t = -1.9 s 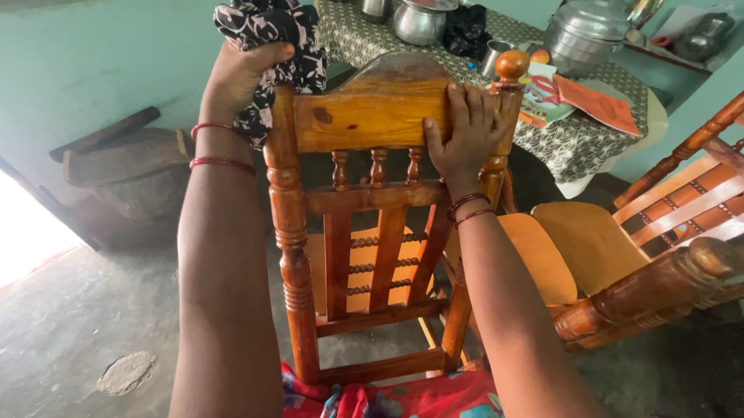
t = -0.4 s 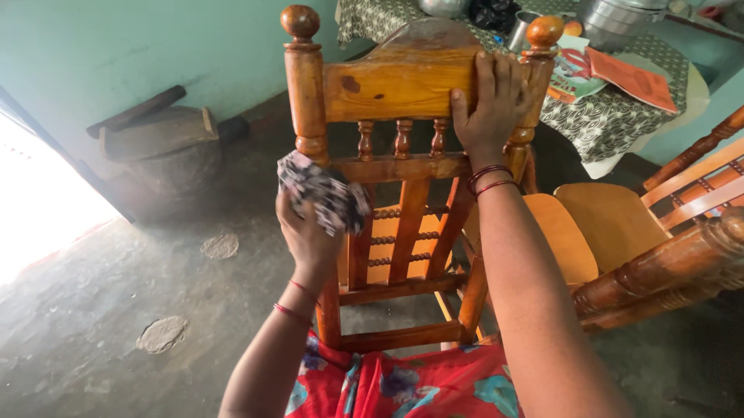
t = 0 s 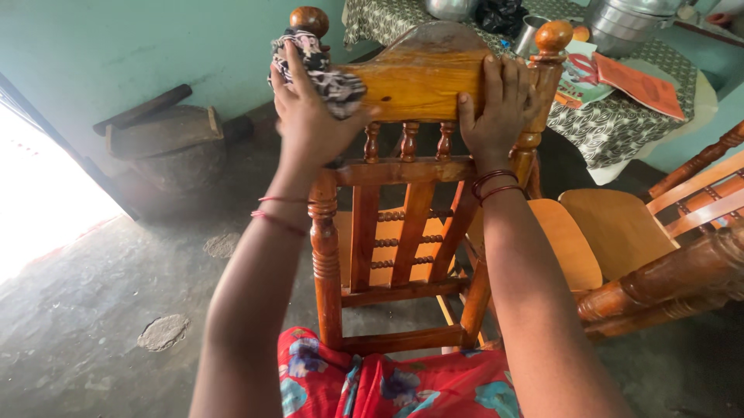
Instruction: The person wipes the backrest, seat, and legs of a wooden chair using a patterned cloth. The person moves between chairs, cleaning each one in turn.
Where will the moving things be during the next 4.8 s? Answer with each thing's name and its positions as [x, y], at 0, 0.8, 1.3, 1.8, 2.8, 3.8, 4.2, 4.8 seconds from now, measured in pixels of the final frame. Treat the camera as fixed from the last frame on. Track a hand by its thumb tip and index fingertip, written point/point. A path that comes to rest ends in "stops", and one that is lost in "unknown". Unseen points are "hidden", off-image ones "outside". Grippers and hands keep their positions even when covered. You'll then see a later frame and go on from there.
black and white patterned cloth: [320, 77] [317, 162] [321, 222] [306, 174] [318, 220] [312, 215] [321, 256] [323, 299]
left hand: [348, 109]/[284, 49] [336, 167]/[326, 146] [347, 234]/[299, 213] [342, 186]/[280, 161] [346, 235]/[307, 216] [332, 209]/[326, 181] [341, 256]/[302, 238] [345, 296]/[323, 268]
right hand: [465, 91]/[491, 58] [464, 86]/[490, 52] [467, 89]/[491, 54] [469, 118]/[491, 86] [456, 153]/[462, 142] [455, 154]/[460, 143] [456, 151]/[462, 139] [457, 147]/[463, 135]

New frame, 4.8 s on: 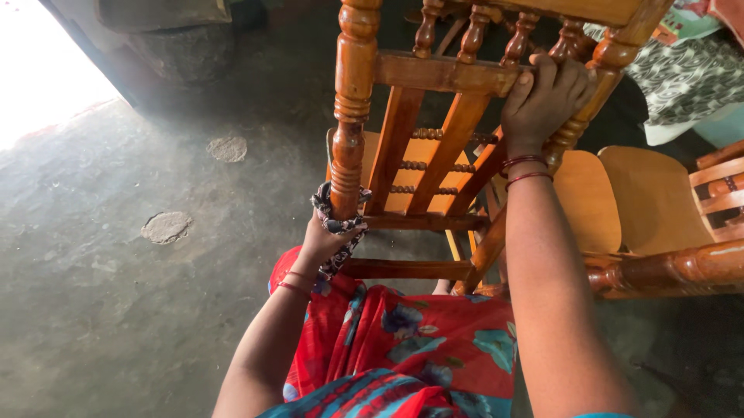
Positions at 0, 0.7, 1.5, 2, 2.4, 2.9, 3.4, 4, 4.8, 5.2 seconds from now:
black and white patterned cloth: [339, 225] [337, 239] [369, 267] [421, 224] [421, 227] [426, 237] [489, 84] [545, 102] outside outside
left hand: [363, 226]/[342, 193] [359, 243]/[335, 224] [363, 270]/[366, 249] [422, 223]/[426, 209] [387, 231]/[406, 226] [413, 207]/[442, 224] [418, 100]/[416, 33] [413, 106]/[410, 38] [413, 91]/[407, 43] [413, 94]/[406, 44]
right hand: [527, 71]/[536, 58] [524, 73]/[533, 57] [456, 172]/[462, 153] [406, 238]/[418, 201] [441, 230]/[434, 215] [416, 259]/[440, 198] [468, 85]/[505, 61] [541, 126]/[553, 88] outside outside

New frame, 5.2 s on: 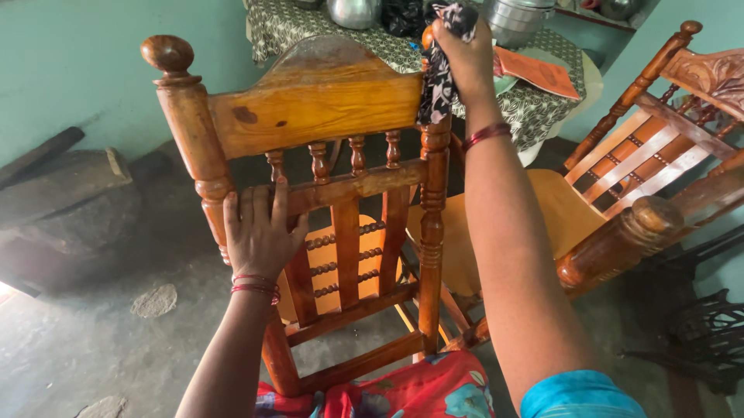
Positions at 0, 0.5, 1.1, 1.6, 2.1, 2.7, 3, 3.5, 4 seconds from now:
black and white patterned cloth: [441, 64] [435, 158] [438, 238] [419, 138] [445, 174] [424, 237] [422, 282] [446, 239] [423, 214]
right hand: [434, 24]/[440, 19] [428, 148]/[451, 113] [449, 216]/[449, 209] [391, 132]/[452, 104] [431, 136]/[426, 141] [411, 225]/[439, 201] [409, 272]/[419, 254] [441, 227]/[457, 217] [408, 193]/[429, 174]

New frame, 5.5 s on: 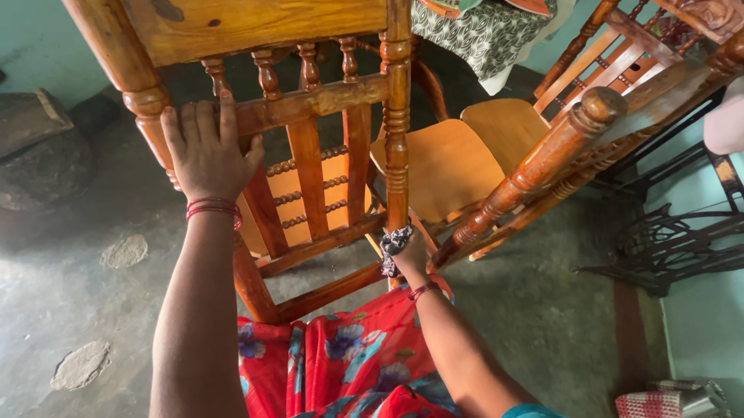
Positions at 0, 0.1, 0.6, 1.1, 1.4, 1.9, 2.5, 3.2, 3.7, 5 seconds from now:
black and white patterned cloth: [394, 246] [396, 250] [392, 178] [408, 191] [410, 236] [401, 199] [405, 203] [387, 200] [398, 207] [399, 205]
right hand: [384, 232]/[399, 231] [386, 240]/[396, 238] [382, 165]/[403, 147] [400, 177]/[400, 170] [410, 223]/[421, 211] [393, 197]/[400, 179] [402, 189]/[412, 178] [384, 202]/[389, 181] [391, 203]/[407, 181] [388, 200]/[395, 184]

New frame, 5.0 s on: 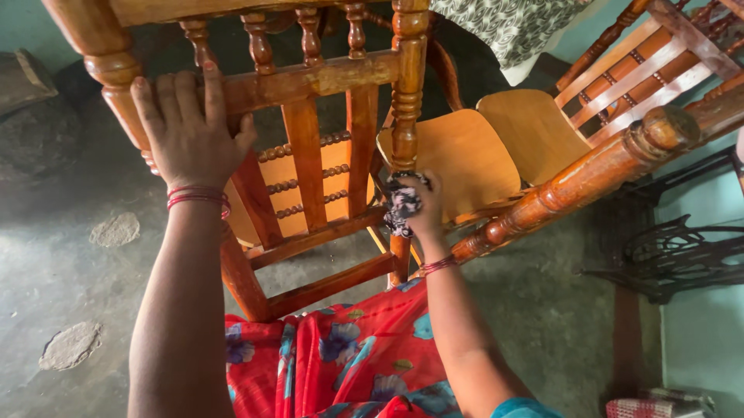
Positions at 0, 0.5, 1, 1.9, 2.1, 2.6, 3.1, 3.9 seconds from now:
black and white patterned cloth: [403, 203] [396, 224] [379, 255] [380, 258] [410, 194] [401, 208] [401, 241] [398, 258]
left hand: [236, 122]/[199, 74] [237, 126]/[203, 77] [262, 159]/[206, 58] [246, 161]/[210, 52] [242, 154]/[203, 46] [232, 140]/[180, 66] [216, 144]/[221, 131] [218, 127]/[182, 94]
right hand: [392, 197]/[401, 180] [379, 226]/[409, 206] [380, 267]/[389, 239] [390, 259]/[387, 246] [401, 198]/[420, 179] [395, 200]/[409, 186] [392, 234]/[412, 227] [400, 241]/[414, 242]

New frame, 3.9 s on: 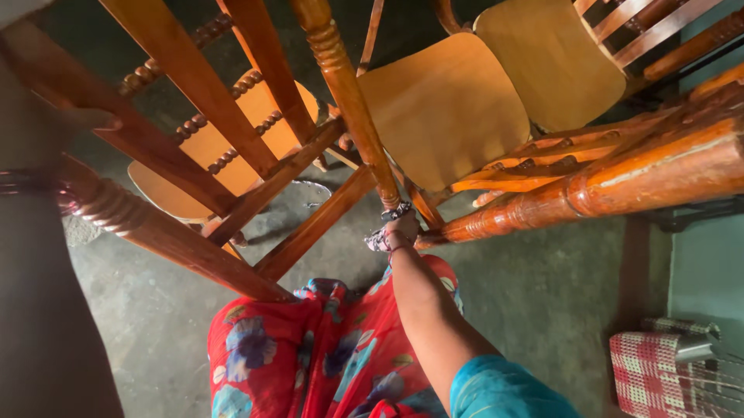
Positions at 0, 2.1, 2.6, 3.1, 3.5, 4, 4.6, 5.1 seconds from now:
black and white patterned cloth: [386, 229] [245, 291] [229, 243] [148, 245] [280, 300] [298, 294] [296, 252] [354, 192]
right hand: [387, 210]/[403, 209] [247, 310]/[223, 304] [221, 242]/[212, 229] [169, 258]/[136, 221] [274, 327]/[253, 318] [299, 328]/[285, 320] [281, 285]/[272, 258] [331, 219]/[327, 197]

